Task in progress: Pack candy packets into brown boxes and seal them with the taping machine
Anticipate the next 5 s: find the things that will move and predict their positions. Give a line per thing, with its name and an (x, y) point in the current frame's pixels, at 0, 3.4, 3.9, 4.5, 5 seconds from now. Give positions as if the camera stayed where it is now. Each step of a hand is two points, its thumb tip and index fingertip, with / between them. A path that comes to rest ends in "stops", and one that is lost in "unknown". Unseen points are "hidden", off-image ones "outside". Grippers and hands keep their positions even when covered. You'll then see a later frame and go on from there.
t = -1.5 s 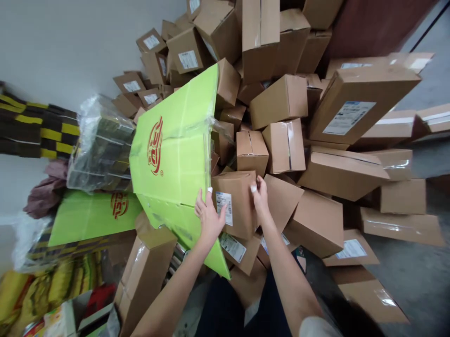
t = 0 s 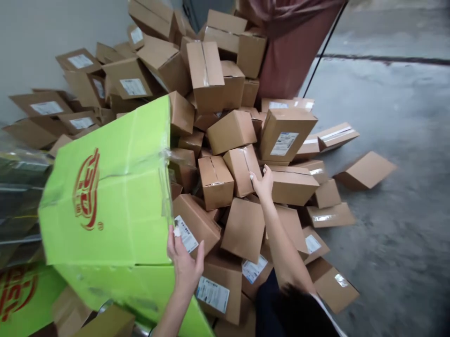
green flattened carton with red logo: (116, 201) hidden hidden (106, 183) (132, 201)
sealed brown box: hidden (42, 156) (83, 181) hidden hidden
right hand: (250, 173)/(264, 165) (61, 169)/(109, 152) (139, 216)/(141, 205) (148, 227)/(146, 210) (170, 214)/(173, 202)

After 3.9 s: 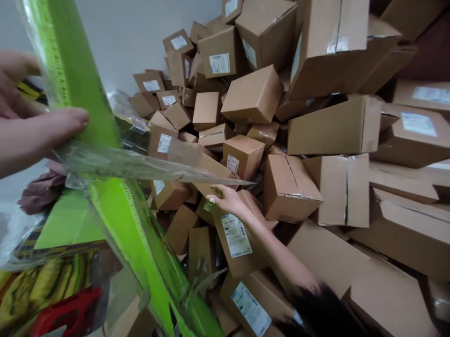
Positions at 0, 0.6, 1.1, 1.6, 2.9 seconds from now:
green flattened carton with red logo: hidden (191, 161) (199, 180) hidden (207, 164)
small taped brown box: (290, 189) (290, 189) (290, 189) (290, 189) (266, 162)
right hand: (205, 199)/(207, 188) (214, 216)/(214, 196) (235, 210)/(238, 196) (264, 201)/(273, 184) (283, 181)/(279, 175)

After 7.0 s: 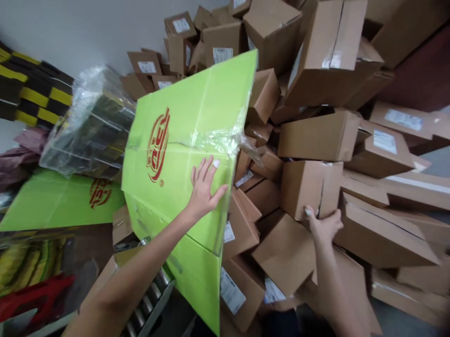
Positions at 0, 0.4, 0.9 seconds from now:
taped brown box with label: (312, 190) (318, 190) (294, 185)
left hand: (226, 185)/(218, 161) (240, 267)/(242, 247) (308, 267)/(303, 240)
right hand: (305, 207)/(338, 206) (298, 202)/(340, 201) (263, 212)/(269, 192)

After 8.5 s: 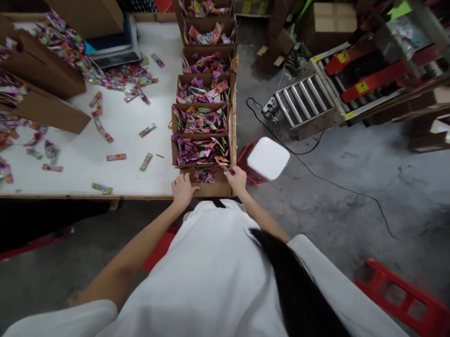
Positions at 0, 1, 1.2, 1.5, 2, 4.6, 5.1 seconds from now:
brown box of candy packets: (205, 182) (205, 179) (206, 178) (205, 178) (207, 180) (262, 187) (287, 119)
candy packet: (226, 169) (233, 178) (234, 177) (234, 170) hidden hidden hidden
left hand: (196, 185)/(189, 175) (214, 197)/(214, 179) (211, 197)/(214, 179) (212, 197)/(214, 180) (207, 183)/(199, 171) (233, 182)/(237, 188) (262, 121)/(270, 121)
right hand: (225, 170)/(226, 172) (234, 181)/(232, 183) (234, 180)/(233, 181) (234, 175)/(231, 175) (236, 168)/(236, 167) (287, 159)/(277, 167) (321, 85)/(314, 95)

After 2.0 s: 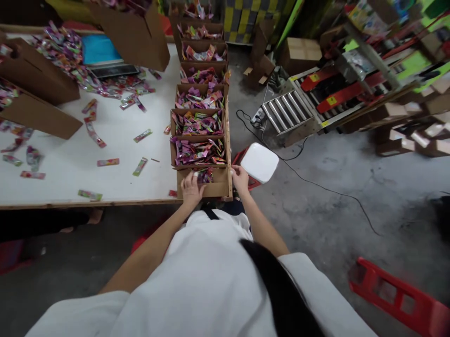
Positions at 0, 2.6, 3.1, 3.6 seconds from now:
brown box of candy packets: (203, 182) (258, 185) (276, 123) (291, 104)
left hand: (204, 184)/(196, 173) (230, 181)/(233, 188) (252, 127)/(259, 127) (288, 94)/(278, 97)
right hand: (231, 168)/(232, 167) (278, 160)/(269, 167) (300, 97)/(295, 105) (305, 88)/(302, 90)

